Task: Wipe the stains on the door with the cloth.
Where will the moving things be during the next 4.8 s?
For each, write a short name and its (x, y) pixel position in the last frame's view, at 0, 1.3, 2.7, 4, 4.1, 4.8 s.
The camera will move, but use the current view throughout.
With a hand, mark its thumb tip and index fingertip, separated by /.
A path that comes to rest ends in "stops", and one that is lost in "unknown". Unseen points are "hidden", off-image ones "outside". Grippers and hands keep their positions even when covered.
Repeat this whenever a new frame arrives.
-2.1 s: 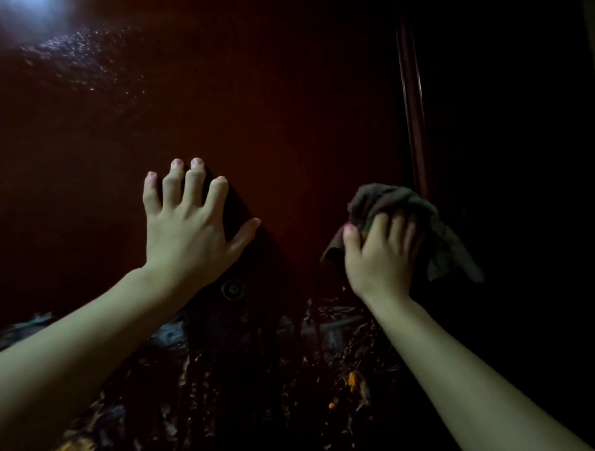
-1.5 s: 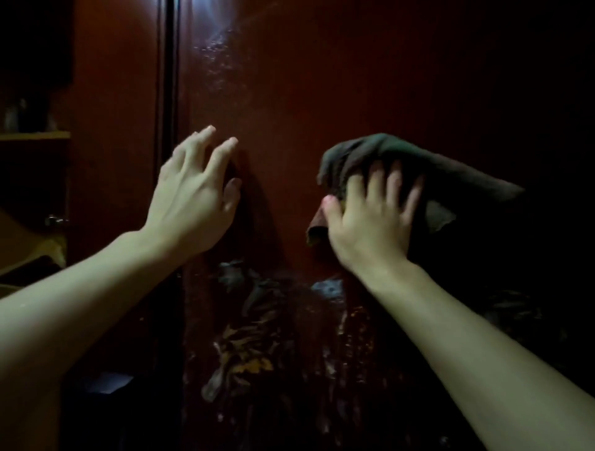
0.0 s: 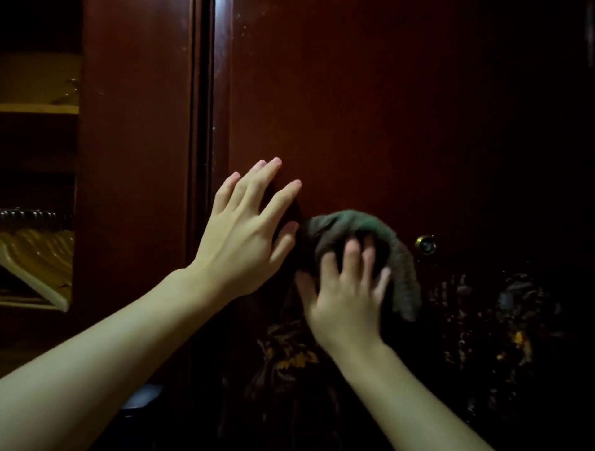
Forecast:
grey-green cleaning cloth: (358, 236) (455, 214) (582, 275) (504, 309) (540, 296) (438, 315)
left hand: (291, 224)/(291, 183) (400, 251)/(384, 207) (517, 254)/(489, 202) (453, 290)/(425, 213) (448, 290)/(424, 215) (345, 286)/(333, 214)
right hand: (303, 273)/(326, 256) (411, 252)/(418, 223) (540, 293)/(545, 281) (475, 346)/(474, 325) (494, 322)/(505, 307) (388, 349)/(405, 336)

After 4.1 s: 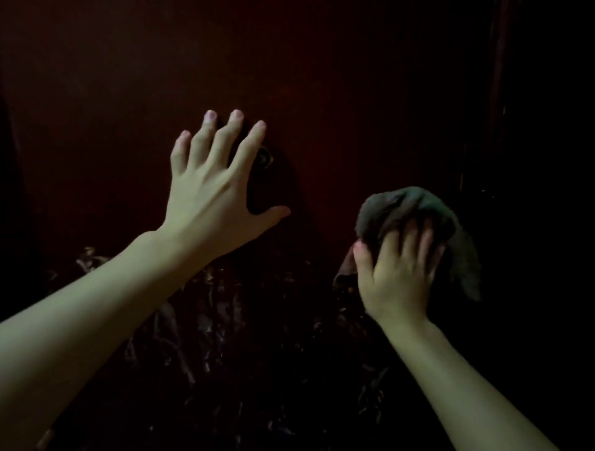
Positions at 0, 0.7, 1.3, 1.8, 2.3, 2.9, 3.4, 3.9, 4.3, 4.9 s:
grey-green cleaning cloth: (412, 218) (292, 239) (163, 243) (115, 230) (136, 250) (165, 263) (167, 285) (177, 293) (148, 287) (178, 278)
left hand: (284, 209)/(255, 121) (161, 206)/(134, 121) (17, 215)/(50, 170) (10, 220)/(34, 182) (13, 222)/(40, 185) (51, 223)/(44, 184) (56, 226)/(43, 185) (54, 229)/(46, 187) (53, 233)/(48, 191) (18, 224)/(46, 197)
right hand: (358, 246)/(384, 232) (233, 272)/(264, 261) (112, 286)/(129, 265) (79, 284)/(77, 261) (111, 298)/(108, 278) (162, 301)/(148, 284) (167, 312)/(149, 307) (167, 322)/(158, 317) (134, 313)/(123, 311) (162, 311)/(164, 287)

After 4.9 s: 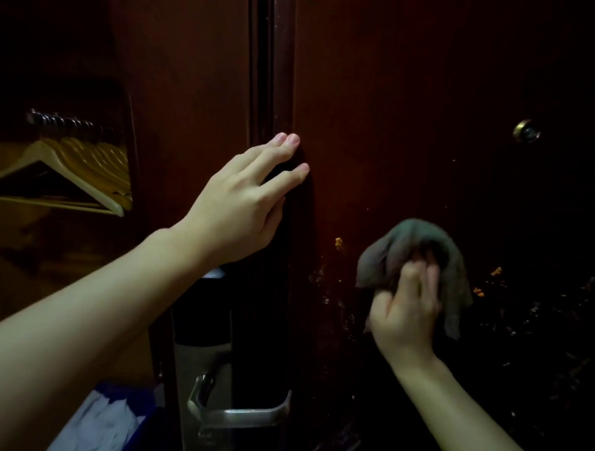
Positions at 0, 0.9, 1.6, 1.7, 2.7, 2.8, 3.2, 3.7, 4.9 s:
grey-green cleaning cloth: (416, 253) (348, 257) (428, 273) (444, 263) (494, 266) (548, 275) (536, 268) outside outside
left hand: (274, 190)/(297, 164) (295, 197)/(293, 164) (311, 203)/(305, 156) (319, 204)/(314, 155) (390, 231)/(400, 193) (407, 239)/(411, 195) (452, 235)/(459, 194) (521, 260)/(529, 209) outside/(593, 198)
right hand: (395, 285)/(400, 261) (315, 294)/(301, 264) (393, 293)/(406, 279) (407, 281)/(420, 274) (462, 291)/(473, 271) (506, 295)/(520, 279) (509, 295)/(510, 276) (565, 295)/(577, 273) outside

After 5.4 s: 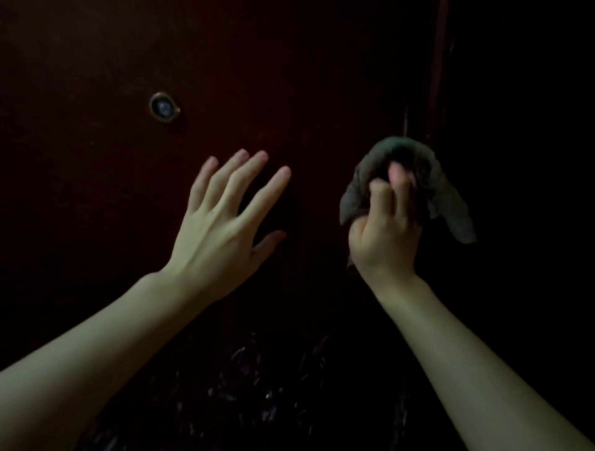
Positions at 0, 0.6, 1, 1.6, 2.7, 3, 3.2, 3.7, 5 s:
grey-green cleaning cloth: (403, 169) (309, 257) (384, 286) (395, 289) (274, 321) (276, 325) (153, 318) (66, 317) (141, 371)
left hand: (279, 225)/(277, 163) (201, 266)/(172, 192) (195, 274)/(168, 203) (200, 296)/(172, 242) (107, 320)/(86, 285) (54, 353)/(39, 309) (48, 365)/(22, 314) (46, 401)/outside outside
right hand: (374, 208)/(374, 184) (290, 288)/(276, 273) (370, 310)/(370, 289) (375, 319)/(375, 289) (261, 342)/(254, 319) (258, 350)/(256, 323) (139, 341)/(118, 325) (49, 343)/(32, 328) (116, 396)/(117, 356)

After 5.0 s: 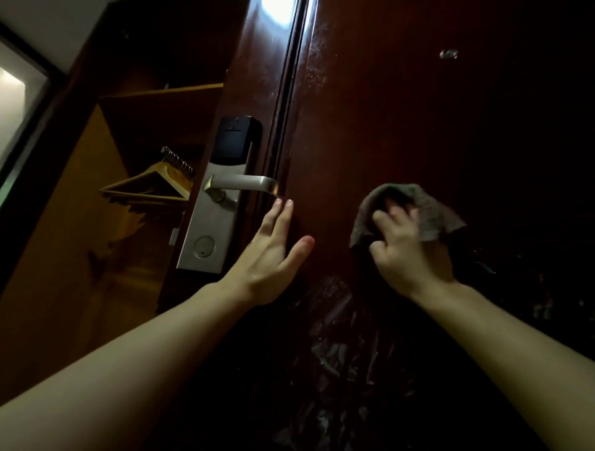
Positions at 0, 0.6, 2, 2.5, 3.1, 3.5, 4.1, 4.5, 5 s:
grey-green cleaning cloth: (402, 210) (429, 222) (394, 251) outside outside outside outside outside outside
left hand: (314, 238)/(291, 198) (312, 293)/(291, 223) (349, 310)/(311, 218) (445, 328)/(416, 222) (464, 335)/(419, 220) (519, 345)/(469, 221) (583, 354)/(522, 229) (574, 352)/(527, 234) (450, 311)/(434, 234)
right hand: (369, 237)/(368, 213) (395, 252)/(395, 223) (355, 289)/(351, 256) outside outside outside outside outside outside

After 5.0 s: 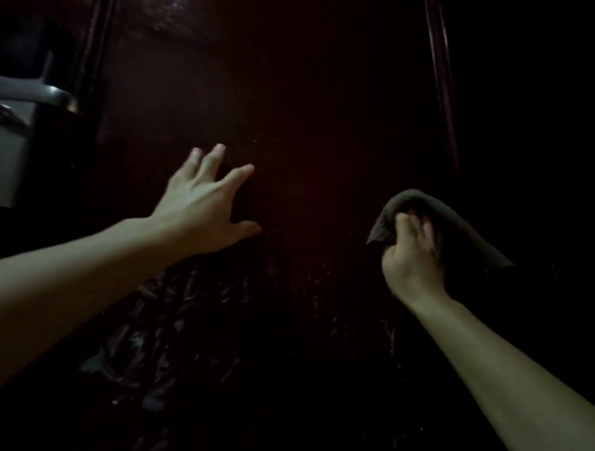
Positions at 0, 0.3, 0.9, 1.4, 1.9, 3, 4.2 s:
grey-green cleaning cloth: (420, 216) (296, 247) (167, 264) (131, 292) (100, 300) (226, 299) (455, 334)
left hand: (261, 227)/(251, 158) (162, 211)/(165, 171) (58, 259)/(113, 204) (53, 268)/(102, 201) (45, 266)/(100, 203) (154, 275)/(122, 223) (280, 302)/(263, 234)
right hand: (398, 244)/(394, 220) (284, 262)/(276, 247) (143, 289)/(121, 273) (112, 304)/(99, 290) (46, 327)/(37, 303) (204, 314)/(196, 290) (425, 359)/(425, 330)

